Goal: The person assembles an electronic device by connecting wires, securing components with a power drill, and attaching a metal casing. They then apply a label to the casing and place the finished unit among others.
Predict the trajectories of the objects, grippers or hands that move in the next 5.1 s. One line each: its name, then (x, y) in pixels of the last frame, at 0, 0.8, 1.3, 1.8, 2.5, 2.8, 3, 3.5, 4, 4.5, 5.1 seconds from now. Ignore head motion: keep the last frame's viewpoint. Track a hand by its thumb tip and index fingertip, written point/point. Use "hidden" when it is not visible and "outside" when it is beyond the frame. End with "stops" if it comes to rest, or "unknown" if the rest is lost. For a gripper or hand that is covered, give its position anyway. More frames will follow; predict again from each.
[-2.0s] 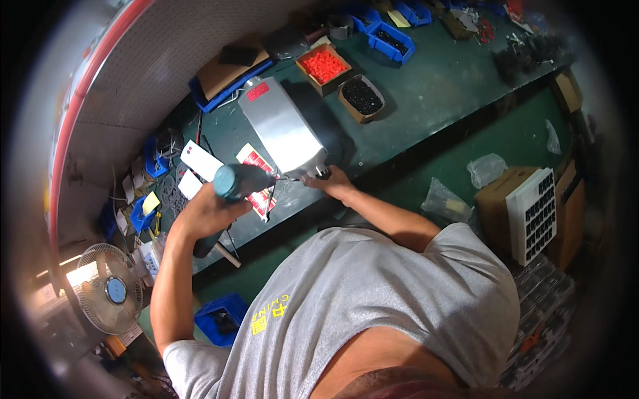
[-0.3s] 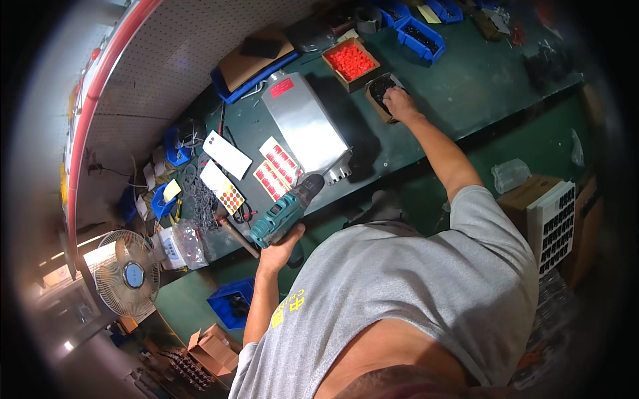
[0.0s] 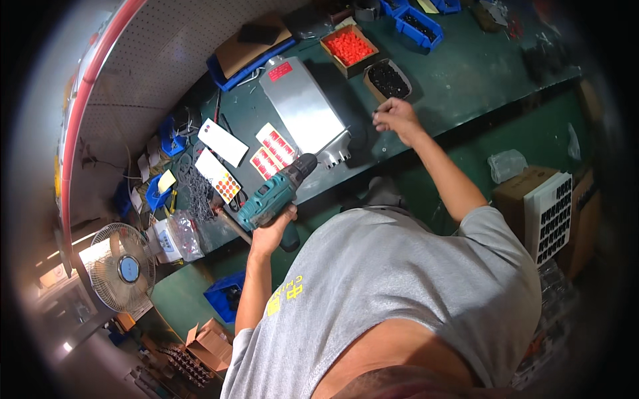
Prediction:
teal cordless drill: (274, 196) (274, 193) (296, 146) (334, 123) (337, 121) (311, 112) (274, 151) (262, 171) (263, 158) (241, 166) (225, 178)
small black screw: (375, 113) (364, 148) (351, 138) hidden hidden hidden hidden hidden hidden hidden hidden
small black screw: hidden hidden hidden hidden hidden hidden hidden hidden (354, 72) (298, 75) (289, 86)
left hand: (294, 208)/(292, 203) (291, 207)/(291, 200) (297, 168)/(301, 155) (318, 143)/(318, 125) (320, 141)/(321, 127) (316, 141)/(316, 118) (297, 167)/(292, 148) (286, 182)/(281, 173) (288, 165)/(286, 163) (266, 167)/(267, 164) (248, 176)/(253, 174)
right hand: (376, 114)/(377, 111) (368, 149)/(362, 145) (355, 141)/(351, 134) (346, 154)/(351, 143) (329, 162)/(330, 160) (333, 159)/(335, 158) (360, 140)/(360, 142) (379, 85)/(380, 82) (358, 73)/(356, 73) (303, 74)/(299, 73) (291, 83)/(286, 82)

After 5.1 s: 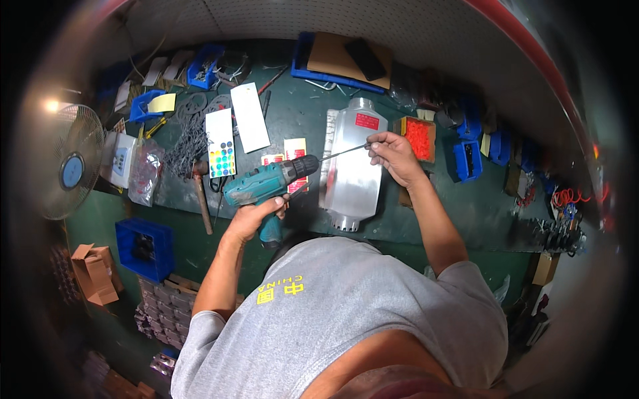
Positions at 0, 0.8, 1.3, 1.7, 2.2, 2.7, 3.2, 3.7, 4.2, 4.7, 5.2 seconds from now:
teal cordless drill: (263, 186) (265, 125) (352, 69) (370, 75) (346, 55) (278, 175) (281, 187) (281, 187) (281, 187) (284, 185) (302, 174)
small black screw: (368, 145) (339, 107) hidden hidden hidden hidden hidden hidden hidden hidden hidden
left hand: (282, 198)/(284, 196) (280, 143)/(278, 137) (320, 93)/(327, 84) (335, 96)/(339, 92) (330, 91)/(326, 82) (268, 189)/(263, 171) (312, 214)/(320, 221) (320, 221)/(323, 222) (322, 220)/(323, 223) (296, 191)/(294, 189) (259, 149)/(236, 143)
right hand: (373, 144)/(368, 138) (346, 98)/(350, 105) (347, 98)/(349, 107) (352, 100)/(353, 99) (348, 100)/(347, 98) (359, 100)/(357, 100) (354, 98)/(352, 97) (377, 91)/(373, 88) (402, 122)/(397, 120) (401, 152)/(397, 150) (405, 170)/(400, 167)

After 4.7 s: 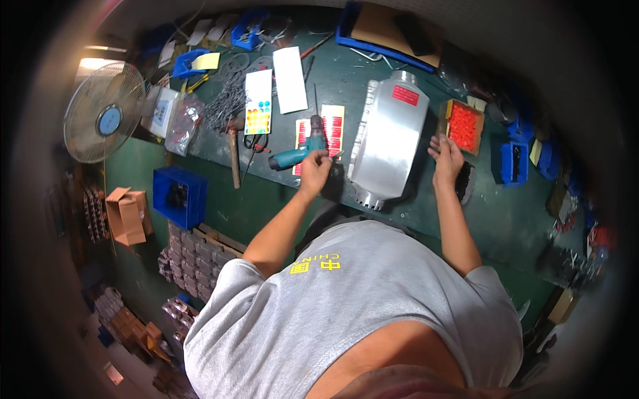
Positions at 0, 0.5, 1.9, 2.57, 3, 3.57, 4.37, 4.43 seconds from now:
teal cordless drill: (310, 148) (324, 136) stops
white sticker sheet with two dots: (290, 80) (290, 76) (364, 104) (347, 41) (359, 41) (352, 58) (286, 52) (286, 52)
left hand: (328, 158)/(327, 155) (297, 111)/(276, 103) (360, 126)/(363, 123) (374, 85)/(370, 86) (376, 89)/(373, 88) (376, 88)/(374, 85) (376, 91)/(376, 93) (384, 93)/(384, 93)
right hand: (443, 137)/(439, 134) (443, 157)/(440, 153) (373, 135)/(376, 125) (412, 98)/(415, 91) (410, 102)/(410, 98) (404, 96)/(401, 85) (411, 96)/(407, 93) (415, 99)/(412, 95)

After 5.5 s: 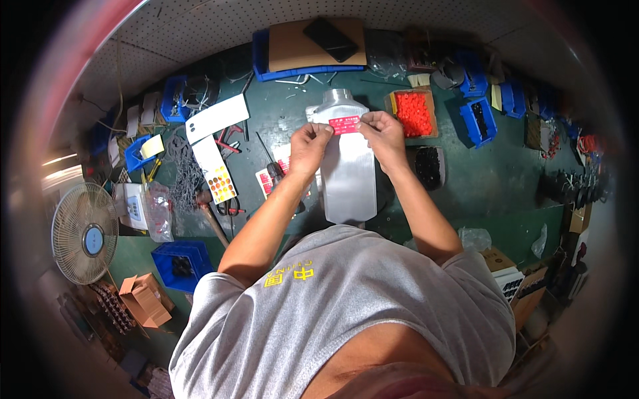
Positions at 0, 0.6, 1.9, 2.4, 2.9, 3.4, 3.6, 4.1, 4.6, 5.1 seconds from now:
silver metal heater unit: (347, 165) (347, 165) (347, 165) (346, 166) (354, 183) (415, 245) (452, 252) (488, 219) (517, 223) (539, 271)
red warning label: (344, 125) (346, 118) (346, 118) (340, 116) (344, 118) (446, 172) (472, 197) hidden hidden hidden
left hand: (331, 127)/(331, 132) (332, 121)/(327, 125) (337, 115)/(309, 94) (306, 208)/(306, 204) (344, 228)/(344, 220) (324, 228)/(325, 206) (369, 234)/(368, 199) (467, 230)/(460, 193) (520, 222)/(534, 204) (534, 222)/(535, 205)
right hand: (358, 124)/(363, 119) (358, 119)/(366, 112) (358, 113)/(374, 102) (340, 82)/(336, 82) (334, 93)/(336, 88) (470, 166)/(465, 165) (486, 184)/(475, 183) (487, 169)/(463, 163) (502, 193)/(490, 191) (517, 255)/(514, 242)

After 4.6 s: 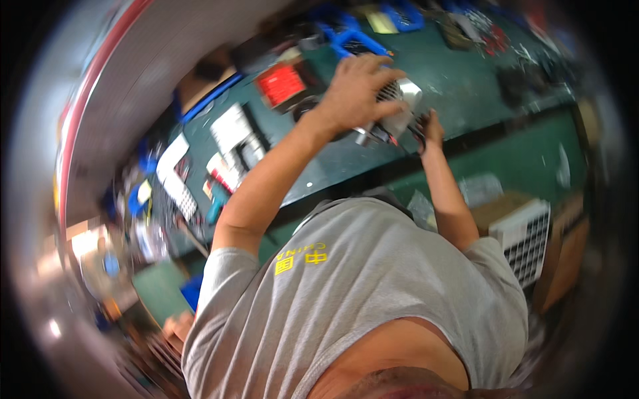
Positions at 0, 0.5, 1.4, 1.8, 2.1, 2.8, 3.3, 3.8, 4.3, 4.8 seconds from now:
silver metal heater unit: (392, 108) (404, 116) (412, 122) (413, 123) (413, 126) (407, 112) (388, 117) (354, 134) (253, 244) (234, 308)
left hand: (399, 106)/(402, 73) (436, 98)/(429, 80) (434, 92)/(425, 76) (434, 92)/(427, 75) (435, 89)/(428, 73) (435, 91)/(428, 75) (382, 120)/(377, 90) (315, 143)/(302, 129) (217, 279)/(213, 272) (235, 344)/(233, 341)
right hand: (431, 108)/(421, 115) (457, 158)/(436, 143) (370, 142)/(371, 141) (371, 138)/(370, 140) (369, 137)/(367, 138) (378, 134)/(394, 141) (421, 128)/(411, 131) (395, 101)/(382, 107) (284, 148)/(292, 157) (203, 251)/(212, 252)

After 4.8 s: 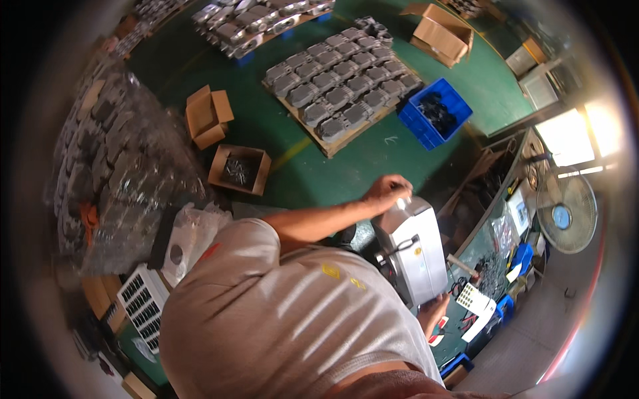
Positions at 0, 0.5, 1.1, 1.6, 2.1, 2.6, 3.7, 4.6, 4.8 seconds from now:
silver metal heater unit: (412, 251) (364, 144) (309, 63) (271, 27) (247, 13) (265, 3) outside outside outside
left hand: (409, 193)/(412, 192) (310, 108)/(314, 106) (263, 43)/(267, 44) (233, 21)/(237, 22) (219, 8)/(223, 9) outside outside outside outside
right hand: (447, 294)/(437, 294) (430, 154)/(422, 161) (373, 65)/(369, 73) (321, 21)/(319, 28) (289, 8)/(287, 14) (303, 5)/(301, 12) outside outside outside

